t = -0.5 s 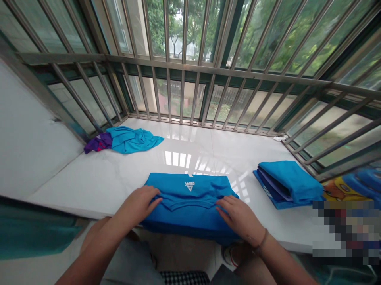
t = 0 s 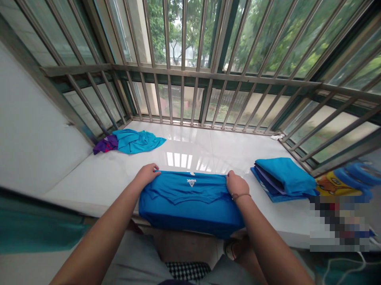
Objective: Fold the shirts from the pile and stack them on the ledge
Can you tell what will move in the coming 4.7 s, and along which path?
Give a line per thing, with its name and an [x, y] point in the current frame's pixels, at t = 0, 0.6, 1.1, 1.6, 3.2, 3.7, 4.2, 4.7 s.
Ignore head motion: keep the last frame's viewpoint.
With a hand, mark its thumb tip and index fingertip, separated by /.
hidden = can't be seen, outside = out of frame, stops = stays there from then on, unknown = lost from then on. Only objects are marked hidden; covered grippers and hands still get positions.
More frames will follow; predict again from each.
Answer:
blue shirt with white print: [190, 201] [192, 198] [195, 188] [195, 190] [195, 218] [195, 220] [198, 188] [197, 167]
left hand: [159, 173]/[158, 170] [164, 170]/[162, 166] [167, 169]/[170, 166] [153, 191]/[150, 186] [148, 217]/[146, 221] [139, 236]/[128, 238] [146, 174]/[151, 180] [176, 157]/[176, 154]
right hand: [227, 175]/[228, 176] [221, 171]/[220, 170] [225, 177]/[225, 171] [245, 240]/[250, 235] [255, 261]/[254, 263] [256, 266]/[256, 263] [261, 191]/[259, 190] [223, 159]/[222, 156]

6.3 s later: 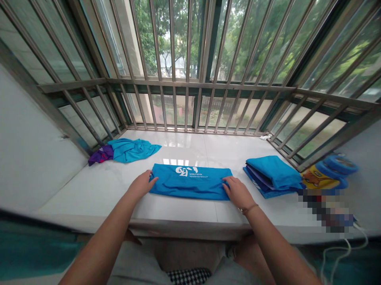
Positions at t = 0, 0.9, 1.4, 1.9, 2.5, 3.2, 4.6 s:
blue shirt with white print: [190, 182] [193, 190] [191, 194] [191, 180] [190, 181] [211, 184] [208, 170]
left hand: [157, 177]/[154, 174] [147, 209]/[155, 195] [139, 216]/[139, 209] [153, 169]/[149, 164] [151, 172]/[146, 171] [155, 188]/[153, 192] [152, 183]/[148, 191]
right hand: [224, 185]/[222, 181] [238, 209]/[234, 202] [243, 220]/[241, 218] [233, 174]/[234, 174] [228, 184]/[232, 185] [249, 178]/[254, 176] [217, 157]/[216, 154]

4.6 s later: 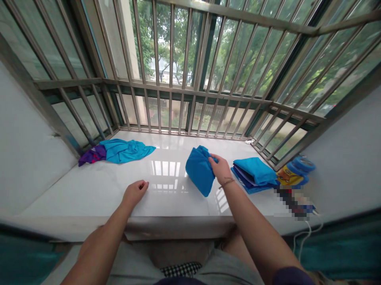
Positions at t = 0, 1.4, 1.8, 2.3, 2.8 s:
blue shirt with white print: [201, 169] [257, 167] stops
crumpled turquoise shirt: [126, 150] [126, 150] [126, 150] [126, 150] [181, 190]
left hand: [148, 183]/[143, 190] [149, 184]/[145, 191] [149, 176]/[148, 180] [151, 162]/[146, 157] [195, 214]/[194, 213]
right hand: [209, 158]/[208, 155] [245, 187]/[252, 175] [219, 223]/[221, 205] [220, 223]/[220, 204] [214, 221]/[215, 204]

